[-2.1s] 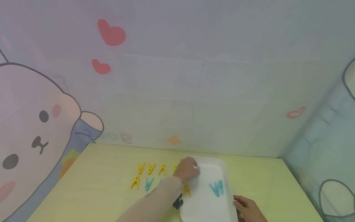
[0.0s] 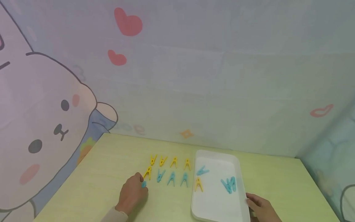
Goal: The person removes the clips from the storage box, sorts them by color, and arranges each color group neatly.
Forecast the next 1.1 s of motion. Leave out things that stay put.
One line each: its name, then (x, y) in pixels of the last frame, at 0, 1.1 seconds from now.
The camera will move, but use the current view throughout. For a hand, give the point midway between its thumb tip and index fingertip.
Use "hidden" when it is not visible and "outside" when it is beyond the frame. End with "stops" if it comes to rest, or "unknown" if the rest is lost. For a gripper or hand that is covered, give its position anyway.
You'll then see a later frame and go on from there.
left hand: (144, 181) (148, 170)

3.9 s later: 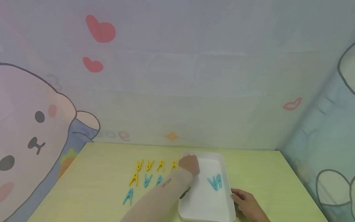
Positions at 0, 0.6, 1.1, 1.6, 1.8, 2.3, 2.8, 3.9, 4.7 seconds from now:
blue clothespin: hidden hidden (191, 174) (179, 179) (175, 181) (168, 193) (169, 200) (168, 197) (168, 197)
left hand: (191, 163) (191, 163) (189, 166) (180, 170) (175, 173) (167, 183) (167, 186) (179, 171) (206, 173)

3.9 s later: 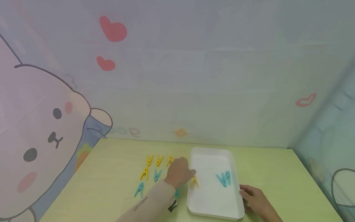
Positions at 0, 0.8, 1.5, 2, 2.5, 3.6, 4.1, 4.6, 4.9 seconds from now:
blue clothespin: (222, 180) (222, 180) (224, 185) (220, 185) (216, 184) (196, 178) (177, 188) (167, 193) (166, 195)
left hand: (187, 167) (214, 170) (219, 170) (219, 170) (213, 173) (190, 173) (177, 176) (166, 181) (164, 183)

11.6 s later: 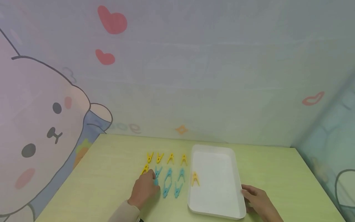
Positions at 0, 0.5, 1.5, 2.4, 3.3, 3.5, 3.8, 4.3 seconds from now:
left hand: (156, 179) (155, 182) (186, 165) (201, 176) stops

